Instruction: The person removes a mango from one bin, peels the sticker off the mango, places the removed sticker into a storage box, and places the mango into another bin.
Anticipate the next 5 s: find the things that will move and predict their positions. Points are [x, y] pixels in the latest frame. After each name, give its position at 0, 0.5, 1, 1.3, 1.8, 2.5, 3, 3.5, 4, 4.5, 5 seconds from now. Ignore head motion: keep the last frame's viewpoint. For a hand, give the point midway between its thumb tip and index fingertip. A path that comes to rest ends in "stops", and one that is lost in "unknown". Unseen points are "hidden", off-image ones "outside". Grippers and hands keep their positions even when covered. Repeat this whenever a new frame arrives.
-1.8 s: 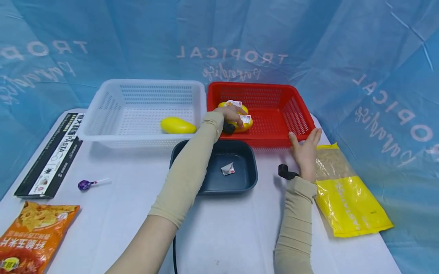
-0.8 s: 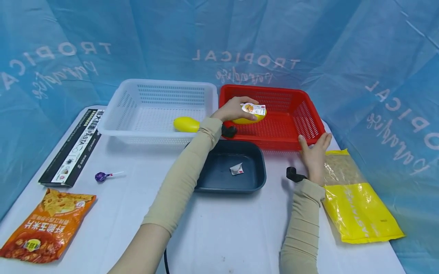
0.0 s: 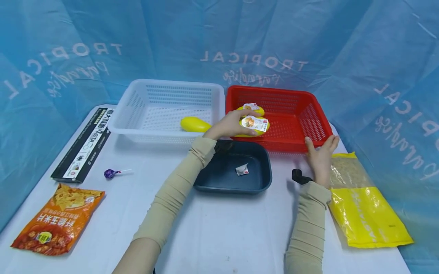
yellow mango: [252, 126] [242, 142] [230, 158] [228, 164] [229, 184] [233, 219] [225, 216] [223, 216] [220, 209] stops
white fruit sticker: [254, 123] [242, 140] [230, 157] [227, 163] [229, 184] [233, 220] [225, 217] [224, 220] [224, 214] stops
left hand: [253, 125] [241, 142] [230, 157] [228, 163] [229, 185] [233, 219] [225, 217] [220, 214] [215, 205] [215, 206] [215, 209]

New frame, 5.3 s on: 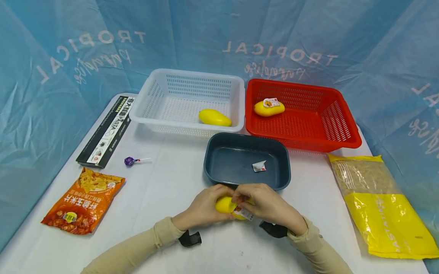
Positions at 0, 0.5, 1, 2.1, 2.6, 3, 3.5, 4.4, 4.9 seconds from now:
white fruit sticker: [243, 212] [248, 212] [253, 170] [247, 178] [244, 177] stops
left hand: [231, 206] [230, 209] [232, 211] [233, 210] [233, 210] [233, 210] [233, 210] [220, 186] [208, 164]
right hand: [232, 204] [239, 202] [257, 159] [241, 171] [239, 173] [239, 168] [239, 177] [233, 202] [224, 213]

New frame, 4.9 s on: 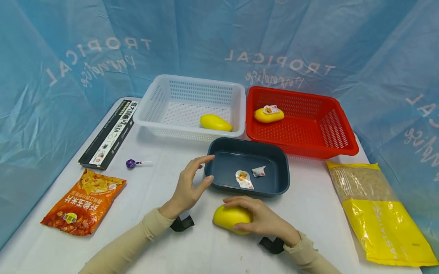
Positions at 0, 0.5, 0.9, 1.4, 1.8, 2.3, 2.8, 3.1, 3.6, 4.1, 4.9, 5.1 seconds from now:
yellow mango: [234, 218] [232, 220] [232, 221] [232, 221] [231, 220] [228, 222] [230, 196] [233, 174] [236, 139] [232, 124] [220, 114] [217, 115]
left hand: [209, 166] [184, 137] [154, 121] [143, 113] [144, 114] unknown
right hand: [224, 216] [220, 221] [220, 221] [221, 222] [221, 222] [218, 222] [220, 198] [224, 175] [227, 138] [223, 120] [211, 111] [208, 114]

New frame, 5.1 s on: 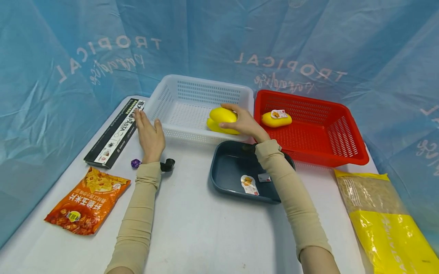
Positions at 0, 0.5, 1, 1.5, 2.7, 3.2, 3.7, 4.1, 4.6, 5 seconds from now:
yellow mango: [225, 118] [222, 123] [221, 125] stops
yellow mango: [222, 126] [222, 123] [222, 120] [221, 117] stops
right hand: [216, 116] [211, 120] [211, 124] [211, 127] [236, 149] [245, 152] [261, 148] [287, 140] [330, 137] [347, 142]

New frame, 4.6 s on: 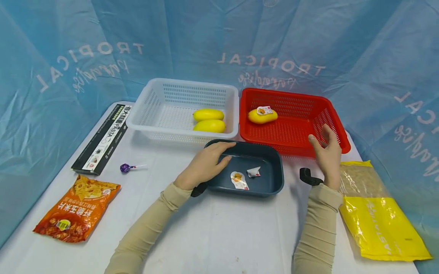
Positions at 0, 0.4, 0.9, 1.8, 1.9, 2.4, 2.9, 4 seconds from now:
left hand: [228, 151] [232, 151] [246, 145] [260, 119] [261, 115] [264, 106] [262, 104] [267, 108]
right hand: [312, 129] [328, 133] [334, 138] [333, 140] [332, 140] [333, 140] [336, 140] [337, 140]

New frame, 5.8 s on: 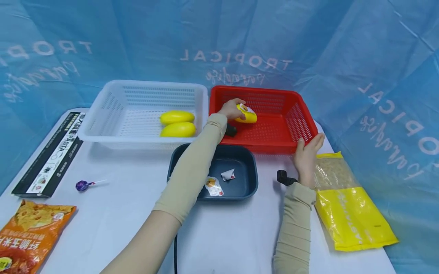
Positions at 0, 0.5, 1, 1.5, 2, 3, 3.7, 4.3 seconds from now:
yellow mango with sticker: [244, 115] [250, 105] [255, 103] [249, 118] [239, 137] [212, 173] [208, 200] [211, 212]
left hand: [240, 111] [243, 102] [249, 103] [242, 118] [229, 138] [203, 176] [199, 205] [203, 217]

